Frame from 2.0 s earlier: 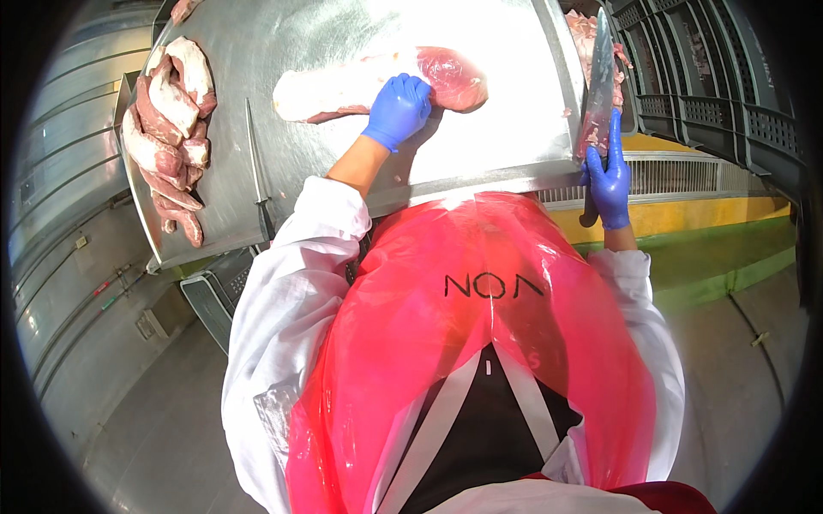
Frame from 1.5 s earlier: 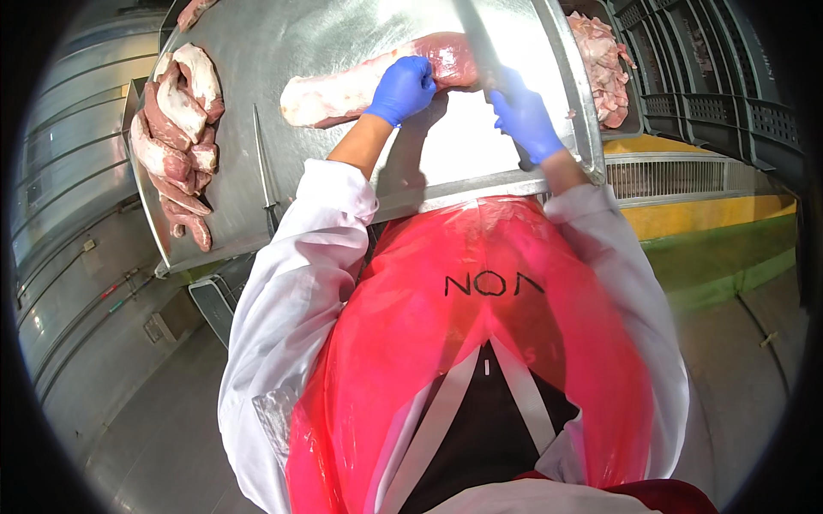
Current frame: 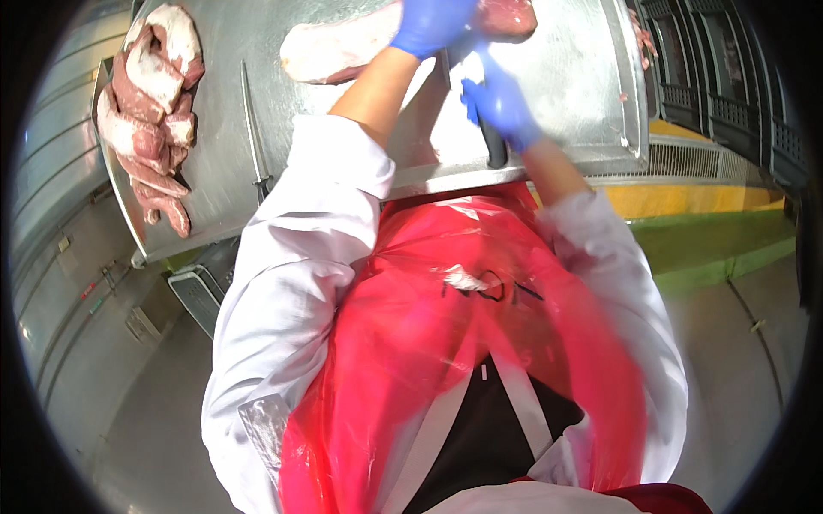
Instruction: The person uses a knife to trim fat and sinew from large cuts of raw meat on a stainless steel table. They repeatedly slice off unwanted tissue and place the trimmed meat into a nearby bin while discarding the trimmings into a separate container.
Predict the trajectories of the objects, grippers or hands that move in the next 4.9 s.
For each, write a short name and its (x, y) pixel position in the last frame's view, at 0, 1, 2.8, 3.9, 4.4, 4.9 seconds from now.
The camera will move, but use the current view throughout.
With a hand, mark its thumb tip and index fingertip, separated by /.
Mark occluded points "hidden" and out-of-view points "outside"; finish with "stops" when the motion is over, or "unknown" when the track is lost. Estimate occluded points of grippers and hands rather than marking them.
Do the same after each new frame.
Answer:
large black-handled knife: (473, 75) (424, 81) (460, 50) (545, 26) (467, 34) (452, 73)
long raw pork loin: (399, 31) (391, 30) (420, 24) (412, 30) (435, 27) (411, 42)
right hand: (465, 84)/(475, 44) (423, 85)/(428, 47) (464, 73)/(464, 23) (538, 43)/(560, 8) (466, 53)/(470, 10) (453, 72)/(451, 29)

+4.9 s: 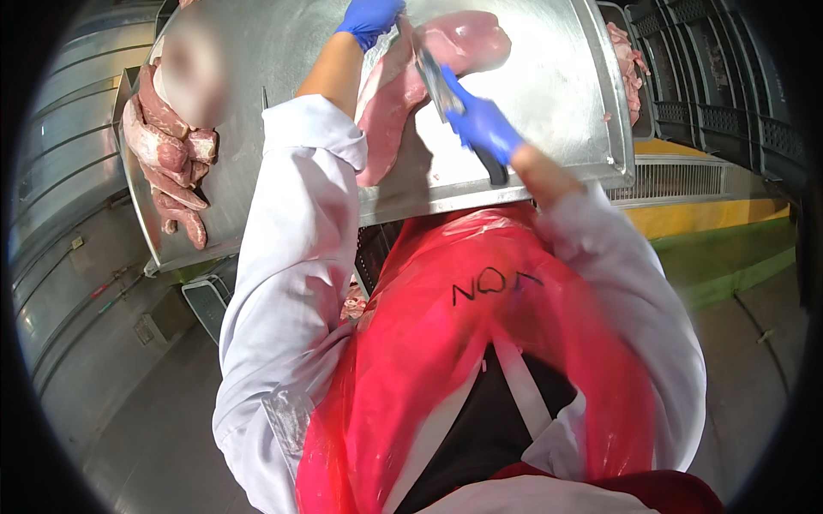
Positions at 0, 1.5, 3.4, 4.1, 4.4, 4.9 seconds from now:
large black-handled knife: (447, 103) (407, 137) (406, 111) (458, 1) (490, 74) (533, 99)
long raw pork loin: (414, 75) (392, 94) (421, 65) (429, 94) (435, 92) (447, 96)
thin strip of sinew: (383, 45) (318, 86) hidden hidden hidden hidden
left hand: (403, 3)/(404, 10) (263, 34)/(273, 28) unknown
right hand: (448, 103)/(446, 63) (409, 141)/(392, 106) (405, 117)/(391, 72) (467, 16)/outside (487, 78)/(485, 38) (529, 123)/(548, 66)

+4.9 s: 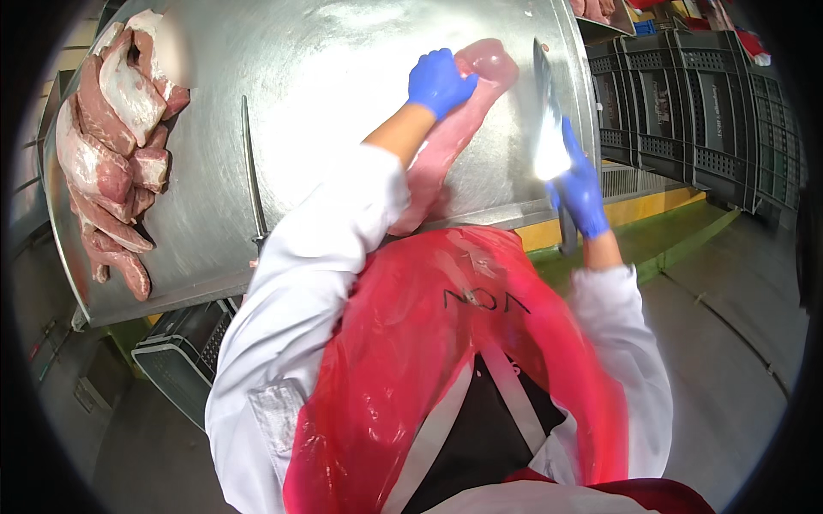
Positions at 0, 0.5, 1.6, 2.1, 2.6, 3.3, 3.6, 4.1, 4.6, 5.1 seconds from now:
large black-handled knife: (553, 148) (472, 118) (459, 155) (438, 147) (459, 200) (455, 234) (400, 173) (415, 209) (377, 232) (445, 108)
long raw pork loin: (450, 131) (431, 127) (434, 130) (432, 129) (428, 137) (427, 144) (435, 141) (419, 177) (430, 157) (424, 158)
long pink strip of meat and sinew: hidden hidden (403, 95) (389, 110) (356, 151) (275, 187) (278, 201) (259, 273) (271, 429) hidden
left hand: (466, 71)/(448, 68) (439, 61)/(428, 70) (392, 22)/(392, 33) (356, 29)/(357, 37) (254, 61)/(264, 71) (168, 199)/(169, 198) (174, 221)/(172, 216) (174, 320)/(165, 309) (242, 497)/(222, 479) (425, 192)/(405, 161)
right hand: (551, 167)/(565, 121) (472, 125)/(474, 88) (485, 172)/(460, 140) (450, 157)/(419, 123) (461, 198)/(429, 169) (472, 240)/(448, 210) (415, 185)/(395, 146) (434, 226)/(411, 184) (393, 247)/(371, 207) (450, 120)/(439, 84)

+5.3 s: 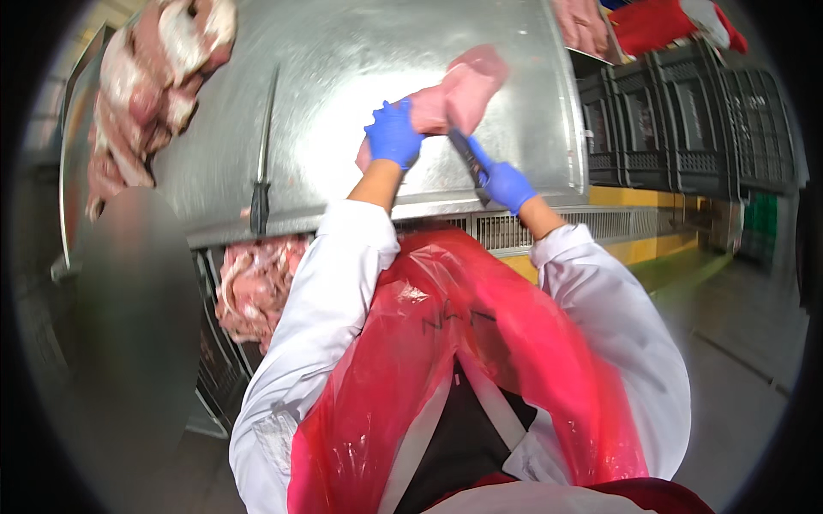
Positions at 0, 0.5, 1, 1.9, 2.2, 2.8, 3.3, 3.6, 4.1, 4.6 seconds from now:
large black-handled knife: (469, 154) (551, 195) (583, 178) (593, 154) (571, 145) (480, 113) (508, 165) (520, 155) (540, 130) (556, 142)
long raw pork loin: (435, 108) (483, 85) (485, 83) outside hidden hidden hidden hidden hidden hidden
fat-covered raw pork loin: (129, 84) (129, 84) (129, 84) (129, 84) (129, 84) (117, 85) (135, 76) (219, 45) (375, 84) (366, 62)
left hand: (416, 130)/(404, 103) (440, 80)/(431, 62) (492, 45)/(469, 8) outside (350, 63)/(337, 53) (147, 81)/(110, 111) (134, 76)/(142, 77) (224, 83)/(231, 71) (375, 63)/(333, 35) (353, 29)/(319, 14)
right hand: (482, 173)/(472, 137) (552, 216)/(560, 185) (584, 202)/(593, 175) (590, 183)/(598, 160) (576, 171)/(580, 143) (495, 139)/(493, 101) (512, 185)/(519, 157) (525, 189)/(534, 157) (548, 158)/(551, 129) (555, 165)/(562, 140)

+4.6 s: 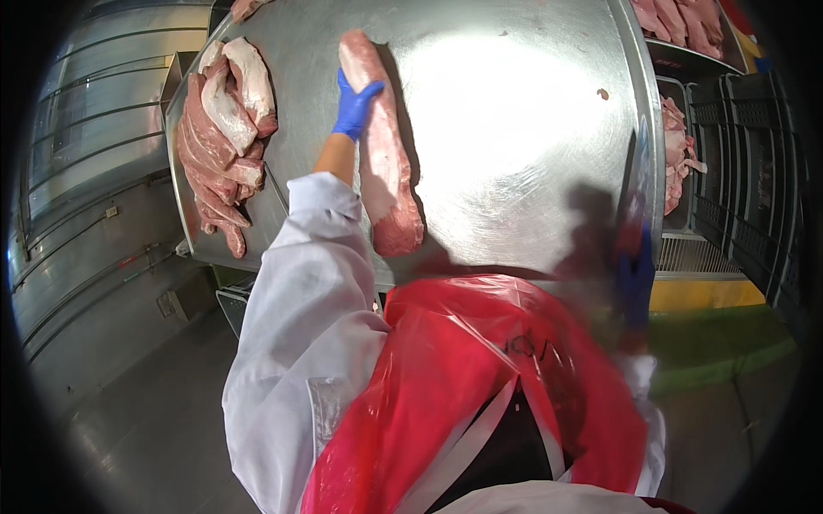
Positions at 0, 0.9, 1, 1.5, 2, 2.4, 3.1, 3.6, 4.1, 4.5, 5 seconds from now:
large black-handled knife: (633, 218) (458, 128) (452, 140) (433, 86) (449, 179) (483, 243) (461, 310) (571, 264) (615, 219) (403, 128) (523, 156)
fat-covered raw pork loin: (382, 144) (412, 134) (414, 130) (401, 121) (408, 136) (403, 147) (414, 145) (385, 139) (363, 160) (365, 180) (365, 180)
narrow strip of fatty meat: hidden hidden hidden hidden hidden (445, 149) (445, 149) (435, 143) (396, 179) (292, 212) (338, 157)
left hand: (379, 81)/(345, 63) (433, 61)/(422, 31) (421, 50)/(408, 23) (405, 119)/(386, 87) (409, 104)/(390, 77) (407, 135)/(394, 106) (419, 141)/(398, 111) (368, 156)/(380, 151) (388, 157)/(381, 153) (271, 166)/(266, 163) outside
right hand: (623, 251)/(641, 217) (461, 137)/(468, 96) (461, 166)/(467, 124) (430, 81)/(424, 44) (456, 193)/(455, 148) (487, 259)/(494, 219) (475, 325)/(471, 290) (573, 298)/(594, 252) (617, 253)/(633, 203) (399, 135)/(387, 98) (523, 176)/(538, 130)

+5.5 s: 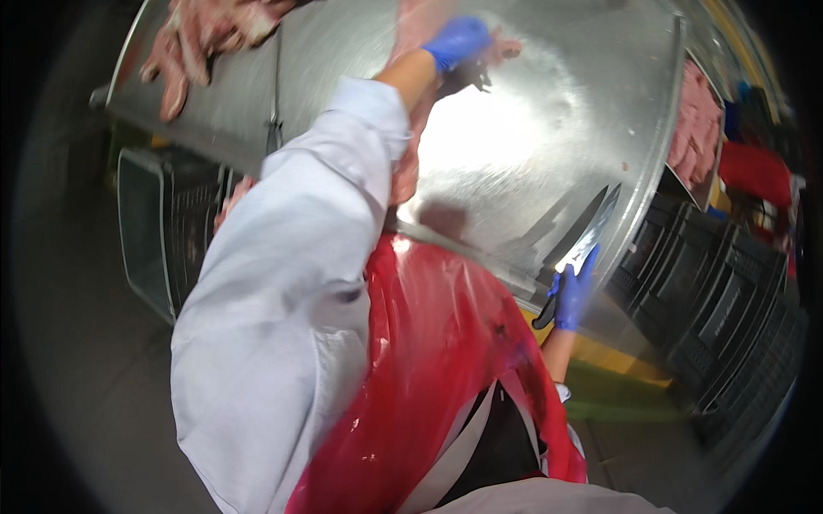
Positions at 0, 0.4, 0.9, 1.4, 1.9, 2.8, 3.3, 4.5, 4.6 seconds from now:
large black-handled knife: (579, 254) (568, 199) (575, 223) (591, 283) (579, 269) (547, 194) (520, 206) (526, 223) (526, 218)
fat-covered raw pork loin: (414, 96) (414, 96) (409, 99) (527, 149) (524, 149) (554, 166) (541, 161) (516, 148) (515, 147)
narrow strip of fatty meat: (476, 62) (222, 213) hidden hidden hidden hidden hidden hidden hidden
left hand: (489, 44)/(490, 45) (214, 216)/(214, 208) (416, 93)/(392, 89) (510, 184)/(517, 166) (562, 165)/(559, 162) (584, 145)/(576, 143) (599, 118)/(592, 118) (534, 131)/(536, 123) (532, 130)/(535, 122)
right hand: (567, 269)/(595, 247) (559, 217)/(581, 184) (568, 243)/(590, 207) (579, 296)/(605, 277) (574, 274)/(601, 254) (540, 198)/(567, 174) (521, 200)/(547, 175) (527, 216)/(550, 187) (527, 216)/(548, 185)

